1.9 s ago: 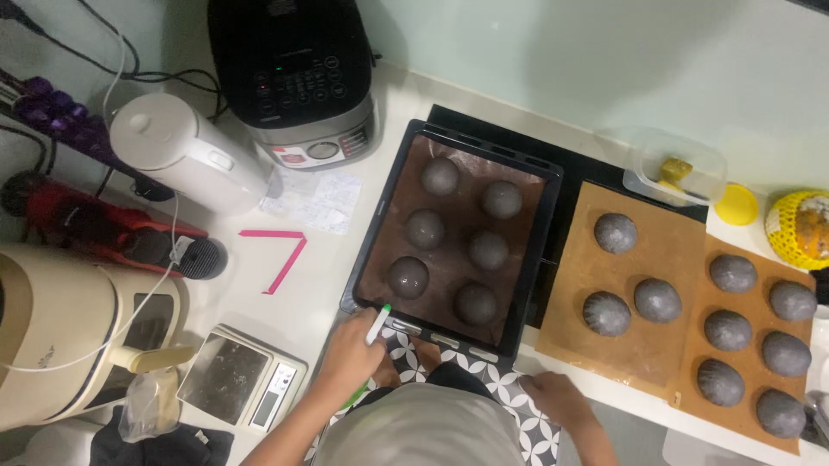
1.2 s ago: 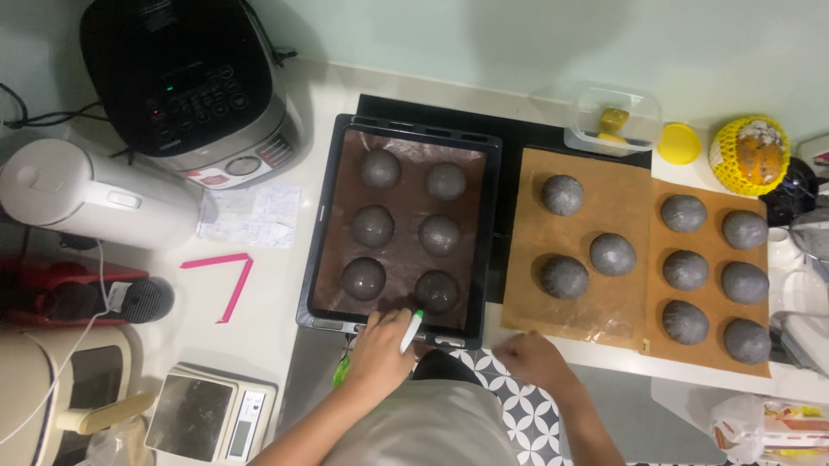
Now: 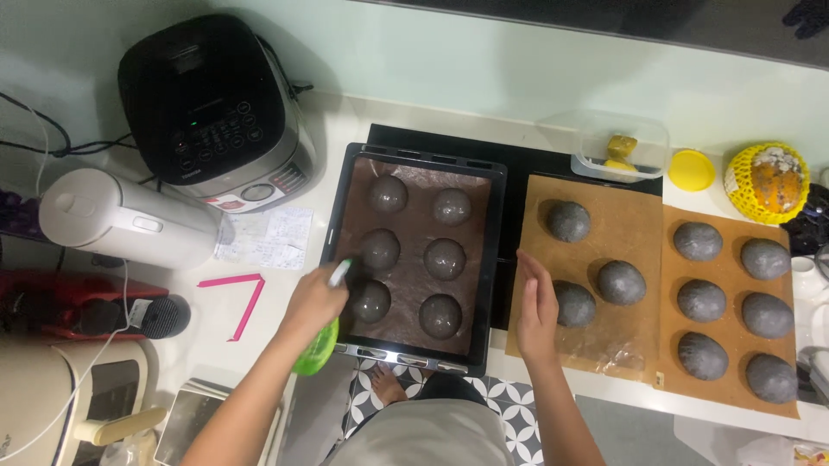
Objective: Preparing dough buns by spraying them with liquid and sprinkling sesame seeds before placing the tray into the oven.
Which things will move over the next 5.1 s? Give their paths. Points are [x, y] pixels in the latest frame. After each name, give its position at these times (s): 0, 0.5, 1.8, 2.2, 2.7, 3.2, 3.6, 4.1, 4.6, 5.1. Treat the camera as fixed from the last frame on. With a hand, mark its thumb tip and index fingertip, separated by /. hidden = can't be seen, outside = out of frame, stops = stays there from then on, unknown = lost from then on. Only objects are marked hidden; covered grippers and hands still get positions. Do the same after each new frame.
green spray bottle: [317, 344] [386, 402] [205, 349] stops
clear plastic bag of sesame seeds: [129, 452] [129, 452] outside outside [315, 399] [416, 302] [421, 277] [475, 261] [545, 281] [548, 280]
left hand: [338, 285]/[342, 273] [407, 349]/[409, 334] outside outside [307, 411]/[322, 406] [421, 318]/[426, 312] [418, 293]/[421, 292] [385, 172]/[388, 175] [390, 165]/[390, 167] [389, 166]/[391, 167]
right hand: [533, 278]/[524, 256] [559, 313]/[541, 298] [242, 423]/[243, 418] [210, 404]/[190, 395] [349, 331]/[318, 345] [432, 270]/[400, 281] [440, 250]/[411, 257] [509, 246]/[478, 244] [581, 274]/[553, 262] [586, 274]/[556, 262]

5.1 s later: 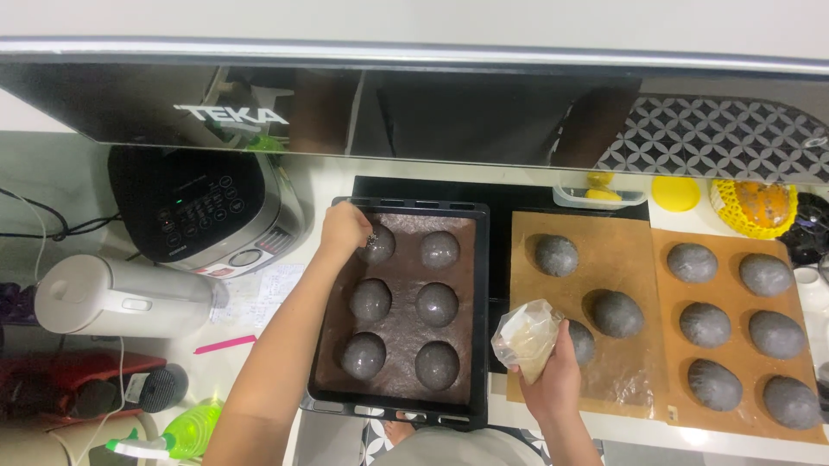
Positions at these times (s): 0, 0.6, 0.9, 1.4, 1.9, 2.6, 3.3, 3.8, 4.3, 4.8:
green spray bottle: [189, 431] [189, 431] [189, 431] [189, 431] [189, 431] [321, 346] [377, 309] [234, 435] [180, 443] [191, 437]
clear plastic bag of sesame seeds: [526, 339] [519, 337] [445, 313] [399, 335] [406, 342] [469, 345] [542, 351] [486, 350] [426, 353] [411, 382]
left hand: [365, 230]/[366, 230] [359, 233]/[361, 235] [415, 301]/[419, 299] [394, 348]/[390, 343] [217, 441]/[185, 452] [338, 308]/[347, 296] [410, 274]/[414, 273] [217, 415]/[200, 392] [162, 428]/[111, 452] [396, 408]/[403, 394]
right hand: [566, 326]/[536, 315] [559, 321]/[528, 311] [480, 286]/[452, 283] [416, 307]/[390, 313] [417, 310]/[392, 320] [492, 313]/[459, 319] [574, 330]/[541, 324] [510, 321]/[480, 322] [443, 319]/[412, 335] [427, 345]/[402, 354]

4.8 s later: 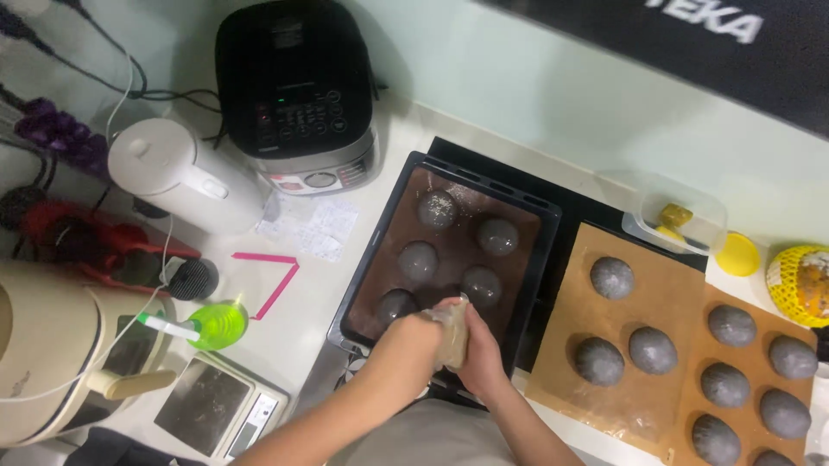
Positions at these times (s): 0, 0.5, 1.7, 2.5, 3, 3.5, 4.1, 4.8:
clear plastic bag of sesame seeds: [448, 334] [469, 292] [528, 293] [519, 288] [503, 284] [504, 289] [500, 293] [552, 291]
left hand: [433, 352]/[443, 341] [465, 295]/[467, 290] [424, 176]/[427, 175] [435, 200]/[437, 197] [425, 180]/[429, 178] [495, 295]/[491, 296] [500, 296]/[501, 292] [497, 211]/[501, 212]
right hand: [469, 305]/[442, 307] [490, 267]/[464, 261] [569, 285]/[541, 273] [561, 277]/[531, 268] [543, 270]/[513, 259] [525, 265]/[499, 261] [521, 275]/[499, 269] [596, 294]/[562, 284]

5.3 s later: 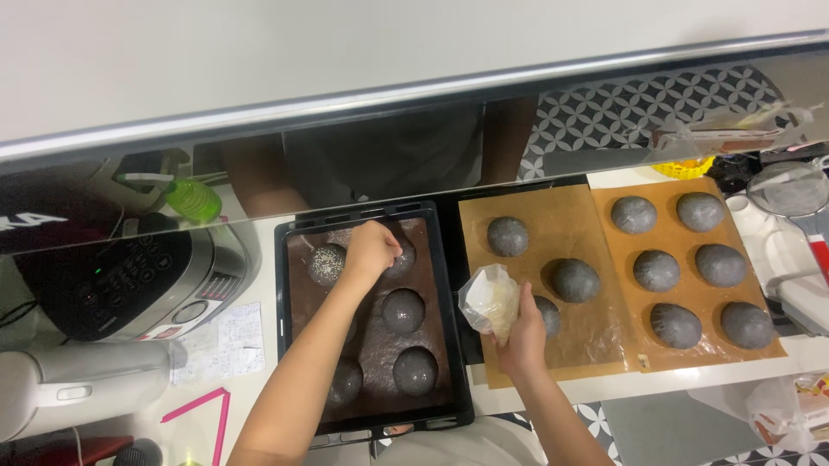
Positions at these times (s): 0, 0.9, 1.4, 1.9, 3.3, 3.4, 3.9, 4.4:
clear plastic bag of sesame seeds: [491, 302] [495, 307] [494, 307] [493, 305] [424, 340] [417, 340] [427, 311] [474, 305]
left hand: [398, 250]/[397, 251] [383, 256]/[385, 251] [393, 237]/[393, 238] [404, 244]/[402, 242] [419, 348]/[416, 356] [416, 362]/[415, 361] [381, 269]/[389, 270] [379, 242]/[377, 245]
right hand: [528, 285]/[502, 284] [535, 292]/[507, 287] [535, 293]/[506, 290] [534, 290]/[503, 289] [440, 309]/[413, 323] [431, 313]/[407, 319] [460, 287]/[431, 298] [513, 290]/[483, 290]

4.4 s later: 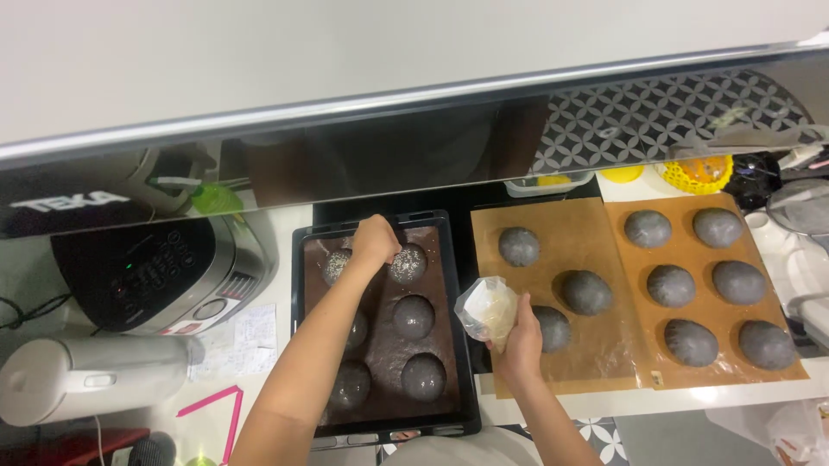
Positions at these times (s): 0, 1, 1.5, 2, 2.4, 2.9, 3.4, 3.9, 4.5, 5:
clear plastic bag of sesame seeds: [488, 309] [457, 308] [419, 340] [406, 346] [410, 351] [446, 334] [469, 337] [475, 335] [480, 334] [483, 335]
left hand: [396, 247]/[393, 250] [409, 259]/[414, 260] [416, 349]/[410, 349] [409, 371]/[409, 366] [401, 360]/[400, 363] [327, 310]/[332, 308] [343, 319]/[344, 319] [332, 335]/[332, 332] [333, 329]/[336, 328] [346, 314]/[345, 314]
right hand: [527, 296]/[497, 295] [495, 286]/[466, 290] [437, 310]/[415, 312] [419, 327]/[402, 335] [424, 318]/[406, 338] [476, 306]/[450, 314] [503, 308]/[475, 314] [509, 309]/[484, 313] [514, 308]/[489, 312] [518, 310]/[493, 312]

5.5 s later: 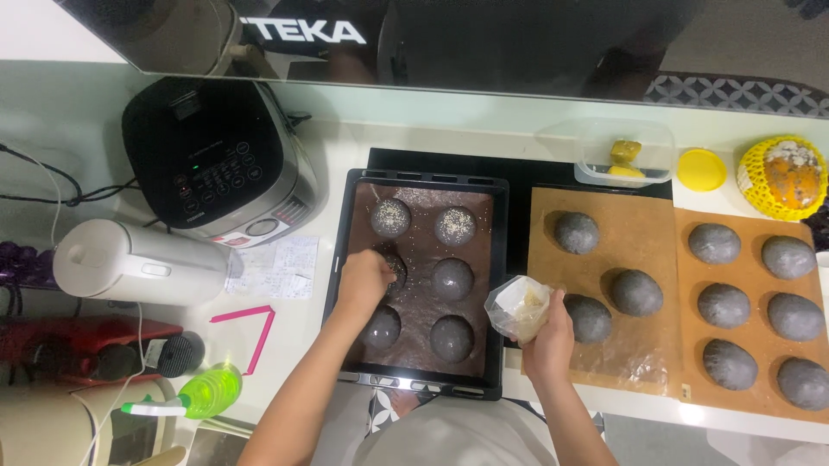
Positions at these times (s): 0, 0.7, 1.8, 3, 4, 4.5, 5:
clear plastic bag of sesame seeds: [518, 308] [459, 304] [503, 299] [545, 312] stops
left hand: [391, 278]/[385, 273] [440, 284]/[442, 282] [446, 265]/[455, 260] [444, 281]/[445, 281] [435, 263]/[439, 259] [443, 273]/[443, 270] [460, 273]/[458, 268]
right hand: [562, 291]/[534, 287] [492, 276]/[461, 283] [544, 282]/[518, 282] [590, 303]/[565, 292] stops

